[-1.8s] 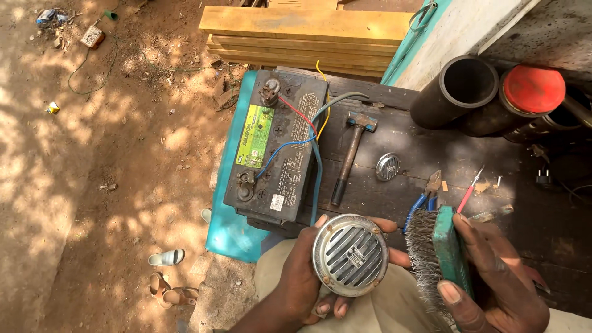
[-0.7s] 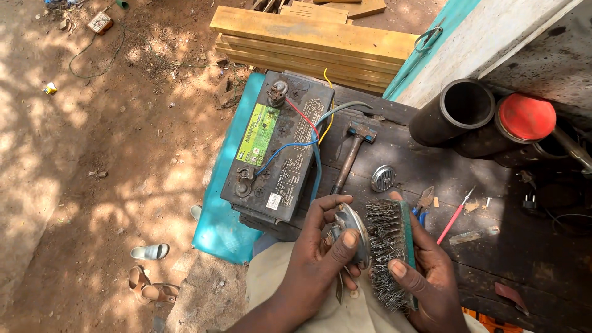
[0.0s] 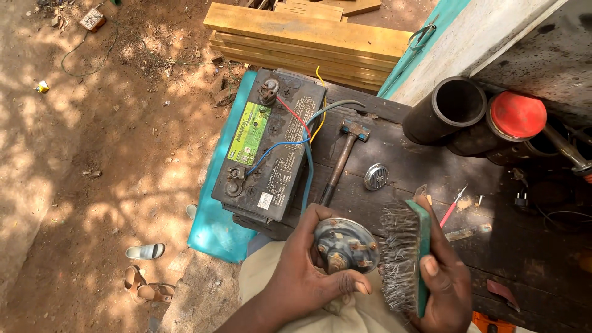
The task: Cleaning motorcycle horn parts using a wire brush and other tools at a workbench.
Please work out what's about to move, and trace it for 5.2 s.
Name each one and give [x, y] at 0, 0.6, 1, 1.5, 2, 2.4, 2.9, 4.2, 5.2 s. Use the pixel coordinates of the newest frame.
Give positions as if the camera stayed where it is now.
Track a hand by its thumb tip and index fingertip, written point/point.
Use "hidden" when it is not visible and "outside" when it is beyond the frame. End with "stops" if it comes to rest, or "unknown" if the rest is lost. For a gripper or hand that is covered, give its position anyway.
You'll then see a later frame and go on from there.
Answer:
round metal motorcycle horn: [345, 246] [368, 254] [364, 265] [364, 260] [368, 269] [369, 271] [364, 274] [361, 265] [371, 286]
green wire brush: [409, 257] [422, 259] [428, 288] [424, 285] [414, 270] [412, 272] [408, 277] [408, 274] [432, 287]
left hand: [371, 291]/[345, 224] [406, 310]/[380, 248] [402, 303]/[379, 256] [398, 307]/[374, 259] [397, 315]/[369, 253] [397, 313]/[370, 258] [388, 320]/[363, 260] [380, 311]/[361, 256] [381, 322]/[381, 287]
right hand: [427, 258]/[419, 207] [419, 285]/[430, 234] [417, 302]/[410, 253] [413, 307]/[406, 258] [404, 291]/[407, 244] [405, 289]/[410, 242] [399, 291]/[401, 244] [399, 290]/[402, 244] [421, 304]/[421, 261]

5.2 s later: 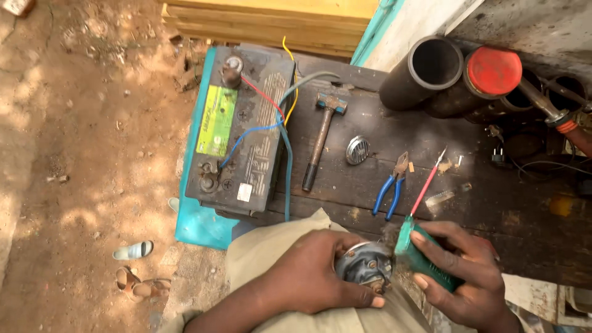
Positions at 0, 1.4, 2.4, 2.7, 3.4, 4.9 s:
round metal motorcycle horn: [364, 265] [364, 274] [366, 278] [365, 273] [379, 283] [346, 285]
green wire brush: [426, 257] [422, 267] [426, 278] [420, 264] [420, 264] [403, 270]
left hand: [378, 303]/[375, 264] [374, 316]/[371, 282] [375, 314]/[370, 289] [372, 314]/[364, 289] [385, 320]/[376, 294] [353, 320]/[352, 299]
right hand: [415, 274]/[412, 232] [412, 294]/[406, 250] [421, 299]/[405, 253] [415, 291]/[400, 246] [415, 289]/[404, 243] [396, 293]/[371, 249]

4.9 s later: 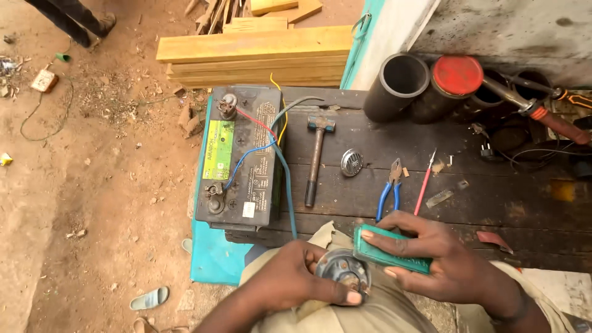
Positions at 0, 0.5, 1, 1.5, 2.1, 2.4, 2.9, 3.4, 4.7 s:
round metal motorcycle horn: [343, 272] [335, 253] [324, 241] [336, 229] [326, 225] [327, 242] [337, 244] [347, 267] [324, 248]
green wire brush: [391, 250] [399, 240] [390, 253] [371, 202] [369, 232] [355, 242] [369, 233] [372, 251] [378, 249]
left hand: [352, 301]/[351, 286] [347, 279]/[347, 261] [337, 254]/[333, 219] [325, 199]/[348, 205] [311, 206]/[330, 215] [320, 216]/[320, 208] [305, 199]/[362, 217] [314, 219]/[343, 221] [279, 202]/[347, 227]
right hand: [389, 272]/[360, 234] [400, 269]/[373, 231] [387, 274]/[394, 221] [364, 237]/[366, 195] [365, 252]/[357, 213] [355, 254]/[345, 216] [366, 246]/[352, 206] [365, 271]/[356, 222] [368, 267]/[351, 222]

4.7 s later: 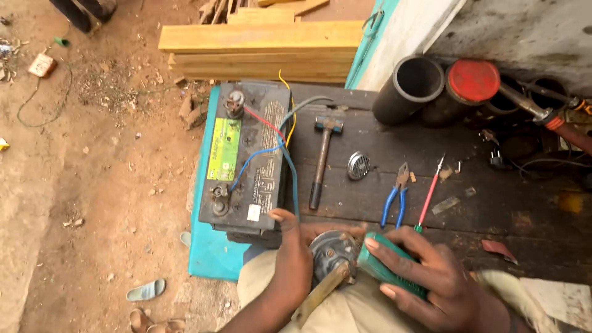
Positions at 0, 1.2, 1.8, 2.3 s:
round metal motorcycle horn: [333, 257] [336, 259] [355, 256] [341, 246]
green wire brush: [392, 265] [385, 256] [381, 231] [395, 243]
left hand: [289, 208]/[357, 236] [299, 215]/[350, 228] [333, 235]/[352, 231] [307, 211]/[363, 231]
right hand: [379, 283]/[365, 236] [375, 276]/[360, 226] [374, 257]/[361, 202] [384, 265]/[371, 217]

